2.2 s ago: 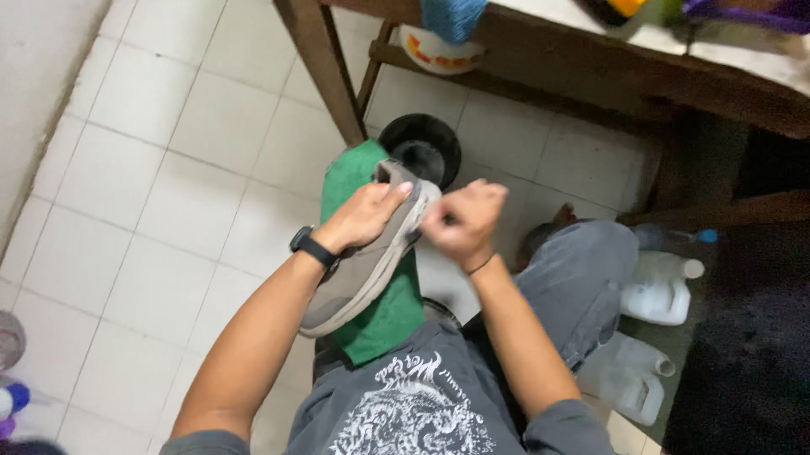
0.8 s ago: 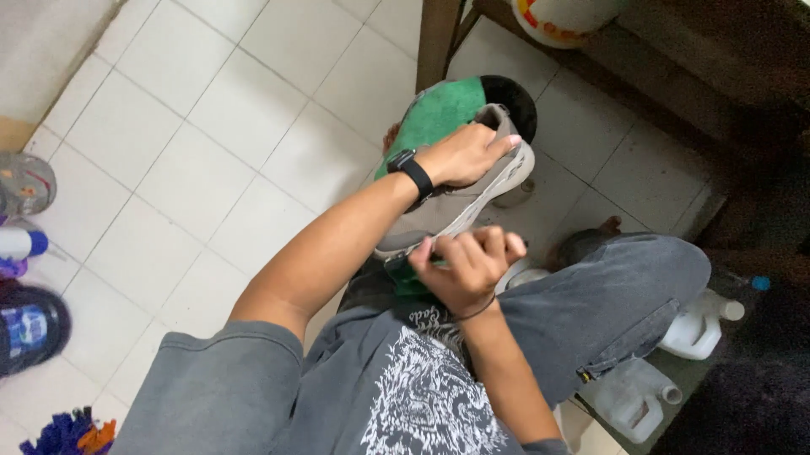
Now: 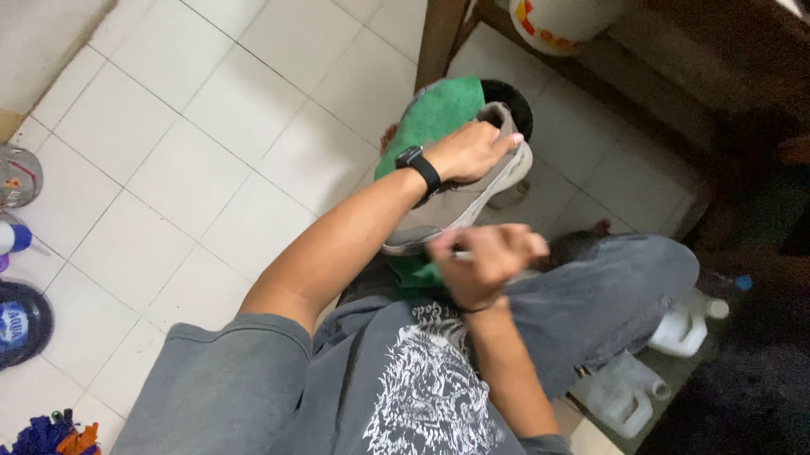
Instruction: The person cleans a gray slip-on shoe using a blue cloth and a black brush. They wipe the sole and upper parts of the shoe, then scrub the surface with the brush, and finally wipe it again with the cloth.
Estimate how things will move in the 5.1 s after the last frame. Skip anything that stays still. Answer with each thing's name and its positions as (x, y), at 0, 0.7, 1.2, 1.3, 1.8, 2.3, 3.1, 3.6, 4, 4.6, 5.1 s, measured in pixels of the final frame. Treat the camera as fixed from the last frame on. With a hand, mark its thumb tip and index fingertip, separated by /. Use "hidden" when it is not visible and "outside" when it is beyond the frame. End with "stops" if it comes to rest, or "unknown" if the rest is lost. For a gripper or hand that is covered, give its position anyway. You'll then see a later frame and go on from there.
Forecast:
gray slip-on shoe: (461, 200) (444, 174) (473, 119) (464, 109) (444, 102) (425, 103) (386, 92) (386, 94) (411, 100) (424, 80) (561, 95)
blue cloth: outside outside outside outside (615, 31) (467, 103) (447, 161) (454, 156) (475, 178) outside outside
thin black brush: (453, 250) outside outside stops
left hand: (518, 141)/(489, 163) (504, 99)/(487, 126) (473, 49)/(480, 57) (462, 58)/(469, 53) (447, 92)/(461, 80) (440, 108)/(440, 90) (374, 83)/(372, 69) (361, 56)/(357, 47) (415, 80)/(370, 55) (458, 112)/(464, 48) (571, 131)/(635, 47)
right hand: (453, 231)/(455, 248) outside outside outside outside (477, 92)/(468, 33) (456, 170)/(454, 126) (438, 180)/(462, 140) (480, 180)/(479, 167) outside outside

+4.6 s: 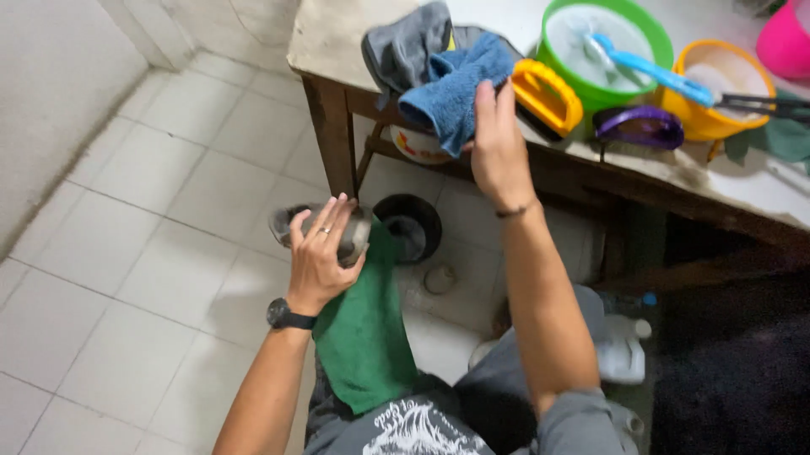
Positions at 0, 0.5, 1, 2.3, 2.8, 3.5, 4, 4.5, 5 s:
gray slip-on shoe: (329, 231) (425, 229) (420, 195) (360, 221) (359, 226) (353, 231) (336, 238) (300, 253) (315, 248)
green towel: (362, 329) (362, 329) (362, 329) (362, 329) (362, 329) (362, 329) (362, 329) (352, 312) (354, 310)
left hand: (364, 246)/(353, 204) (443, 249)/(459, 191) (432, 197)/(424, 150) (374, 242)/(366, 188) (375, 246)/(366, 190) (371, 251)/(362, 197) (359, 256)/(345, 199) (321, 268)/(299, 209) (342, 269)/(320, 204)
right hand: (486, 84)/(487, 68) (659, 161)/(652, 164) (661, 157)/(644, 199) (458, 250)/(450, 249) (442, 257)/(440, 262) (465, 242)/(433, 247) (396, 254)/(395, 245) (349, 230)/(350, 219) (328, 340)/(344, 347)

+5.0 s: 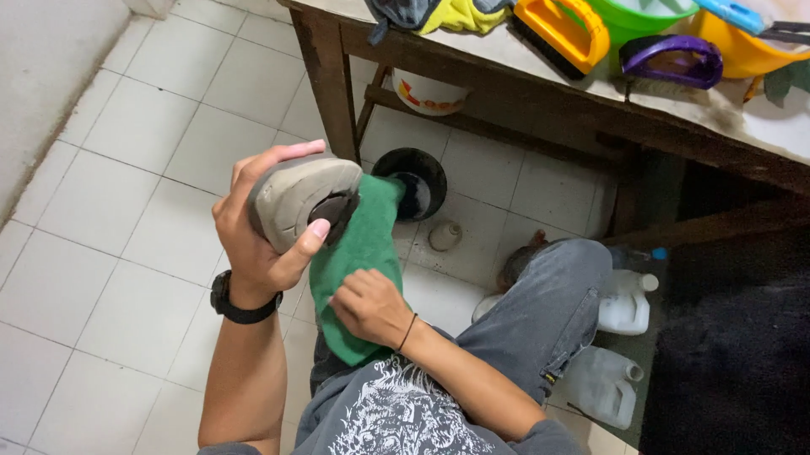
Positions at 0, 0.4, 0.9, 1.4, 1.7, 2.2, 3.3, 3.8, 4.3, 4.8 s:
gray slip-on shoe: (304, 202) (354, 163) (334, 141) (338, 132) (336, 128) (354, 132) (379, 136) (384, 140) stops
blue cloth: hidden hidden hidden hidden hidden (410, 176) (422, 169) (425, 166) stops
green towel: (357, 268) (309, 297) stops
left hand: (334, 225)/(307, 154) (368, 182)/(358, 129) (352, 149)/(326, 115) (355, 140)/(332, 110) (353, 134)/(329, 104) (370, 140)/(348, 107) (395, 145)/(376, 112) (397, 148)/(383, 116) stops
right hand: (330, 298)/(347, 304) (412, 229)/(415, 234) (403, 195)/(405, 196) (390, 196)/(395, 196) (399, 188)/(405, 191) (413, 156)/(418, 161) (439, 161)/(437, 159) (439, 157)/(436, 153) (443, 158)/(441, 150) (441, 158)/(439, 145)

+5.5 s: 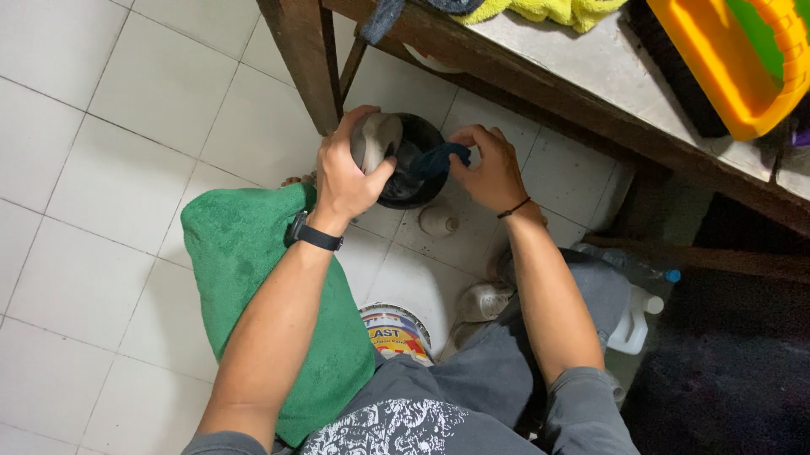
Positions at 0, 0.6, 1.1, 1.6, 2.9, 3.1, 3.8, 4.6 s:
blue cloth: (437, 159) (438, 161) (459, 172) (442, 175) (449, 161) (448, 162) (448, 161) (438, 162)
right hand: (454, 157)/(452, 141) (455, 157)/(452, 143) (485, 171)/(486, 151) (458, 176)/(461, 162) (468, 157)/(470, 133) (468, 158)/(469, 134) (467, 157)/(467, 134) (454, 156)/(453, 135)

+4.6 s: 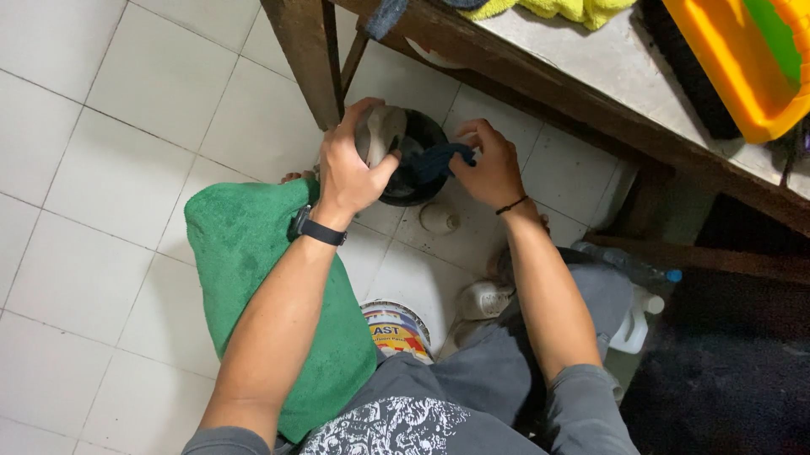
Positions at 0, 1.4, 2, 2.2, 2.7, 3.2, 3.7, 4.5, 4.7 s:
blue cloth: (440, 159) (449, 159) (449, 157) (450, 158) (452, 162) (472, 187) (448, 189) (438, 181) (437, 181)
right hand: (457, 153)/(456, 131) (468, 154)/(471, 130) (470, 154)/(470, 131) (469, 155)/(470, 131) (472, 162)/(474, 138) (515, 190)/(523, 167) (460, 186)/(469, 174) (465, 182)/(462, 179) (447, 184)/(456, 176)

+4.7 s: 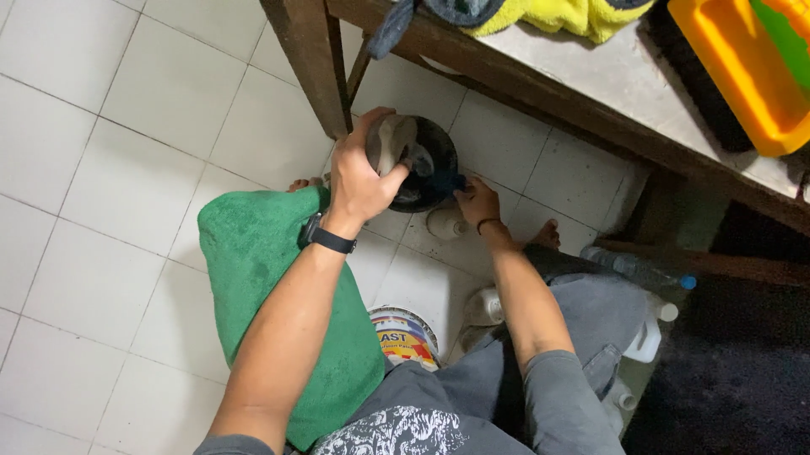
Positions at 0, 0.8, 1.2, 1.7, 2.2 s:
gray slip-on shoe: (391, 144) (396, 142) (430, 190) (499, 304) (506, 282)
left hand: (407, 156)/(393, 107) (415, 157)/(398, 104) (425, 168)/(425, 147) (508, 306)/(485, 248) (504, 305)/(506, 232)
right hand: (454, 189)/(463, 180) (459, 185)/(470, 149) (411, 267)/(501, 200) (482, 369)/(559, 303) outside

